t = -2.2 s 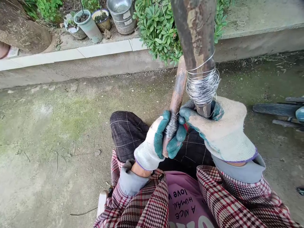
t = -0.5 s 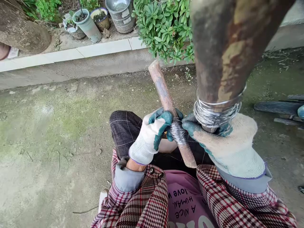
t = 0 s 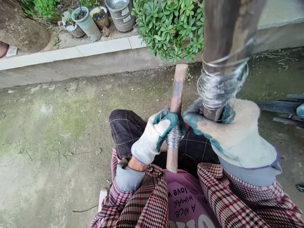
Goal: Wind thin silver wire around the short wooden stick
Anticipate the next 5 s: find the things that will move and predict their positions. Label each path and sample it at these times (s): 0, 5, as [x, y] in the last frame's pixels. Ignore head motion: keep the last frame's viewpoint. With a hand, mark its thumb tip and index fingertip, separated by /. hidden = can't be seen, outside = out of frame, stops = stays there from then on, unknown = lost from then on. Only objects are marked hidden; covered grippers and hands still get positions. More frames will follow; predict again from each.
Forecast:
short wooden stick with small wire coil: [176, 117] [180, 109]
longer wooden stick with silver wire bundle: [223, 75] [237, 84]
left hand: [178, 116]/[173, 125] [175, 119]/[184, 139]
right hand: [184, 119]/[190, 120] [187, 117]/[195, 116]

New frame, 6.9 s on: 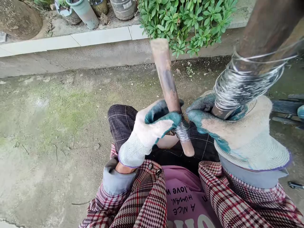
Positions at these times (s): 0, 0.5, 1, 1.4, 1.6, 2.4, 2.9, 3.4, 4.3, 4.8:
short wooden stick with small wire coil: [173, 103] [178, 106] [179, 114] [176, 124] [179, 107] [163, 97] [171, 87] [160, 87] [171, 81] [165, 90]
longer wooden stick with silver wire bundle: hidden [249, 80] [254, 89] [261, 65] [259, 67] hidden hidden hidden [193, 105] [205, 112]
left hand: [180, 116]/[176, 110] [185, 119]/[181, 108] [178, 115]/[176, 106] [176, 110]/[177, 114] [179, 118]/[176, 124] [170, 121]/[170, 112] [162, 103]/[181, 111] [147, 95]/[173, 94] [157, 102]/[175, 123] unknown

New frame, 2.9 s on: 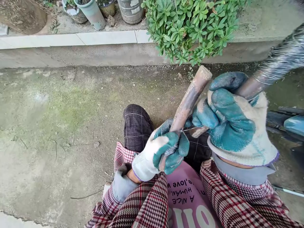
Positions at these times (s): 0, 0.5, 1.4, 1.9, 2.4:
short wooden stick with small wire coil: [181, 118] [172, 115] [180, 110] [175, 115] [170, 121]
longer wooden stick with silver wire bundle: [266, 76] [253, 102] [195, 129] [203, 136] [258, 123]
left hand: [174, 131]/[186, 135] [162, 122]/[181, 120] [168, 125]/[181, 141] unknown
right hand: [209, 91]/[217, 88] [195, 116]/[198, 112] [184, 136]/[184, 126] [189, 133]/[182, 128] [207, 139]/[214, 138]

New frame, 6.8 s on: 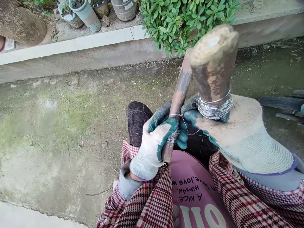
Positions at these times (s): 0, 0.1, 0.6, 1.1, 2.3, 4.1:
short wooden stick with small wire coil: [177, 105] [177, 104] [179, 106] [180, 107] [164, 108] [182, 102]
longer wooden stick with silver wire bundle: [215, 100] [215, 101] [222, 106] [210, 114] [225, 118] [199, 119]
left hand: [179, 115]/[179, 122] [179, 116]/[181, 121] [177, 120]/[182, 123] [179, 120]/[180, 134] [162, 113]/[171, 131] [183, 121]/[181, 130]
right hand: [192, 115]/[190, 113] [194, 115]/[190, 112] [191, 114]/[189, 110] [193, 116]/[186, 112] [198, 130]/[196, 126] [186, 113]/[185, 110]

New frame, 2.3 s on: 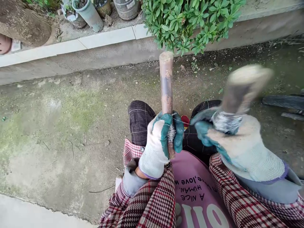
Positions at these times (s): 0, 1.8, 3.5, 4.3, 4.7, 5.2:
short wooden stick with small wire coil: [167, 106] [185, 101] [182, 106] [183, 108] [181, 111] [180, 113]
longer wooden stick with silver wire bundle: [229, 117] [203, 118] [209, 104] [212, 114] [214, 112] [225, 107]
left hand: [165, 111]/[174, 129] [186, 119]/[184, 129] [184, 113]/[180, 128] [181, 115]/[178, 129] [177, 113]/[178, 131] unknown
right hand: [201, 128]/[200, 124] [189, 112]/[188, 108] [188, 113]/[195, 107] [197, 114]/[194, 114] [191, 118]/[193, 114] unknown

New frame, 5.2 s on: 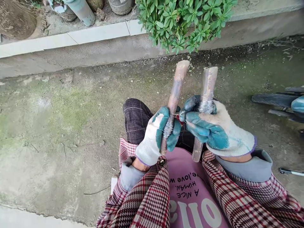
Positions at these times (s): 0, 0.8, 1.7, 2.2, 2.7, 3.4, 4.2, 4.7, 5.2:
short wooden stick with small wire coil: [173, 110] [172, 113] [175, 107] [184, 106] [188, 105] [185, 109] [177, 114] [159, 111] [155, 107]
longer wooden stick with silver wire bundle: [216, 103] [237, 91] [221, 107] [219, 106] [243, 95] [253, 84] [290, 61] outside [300, 81]

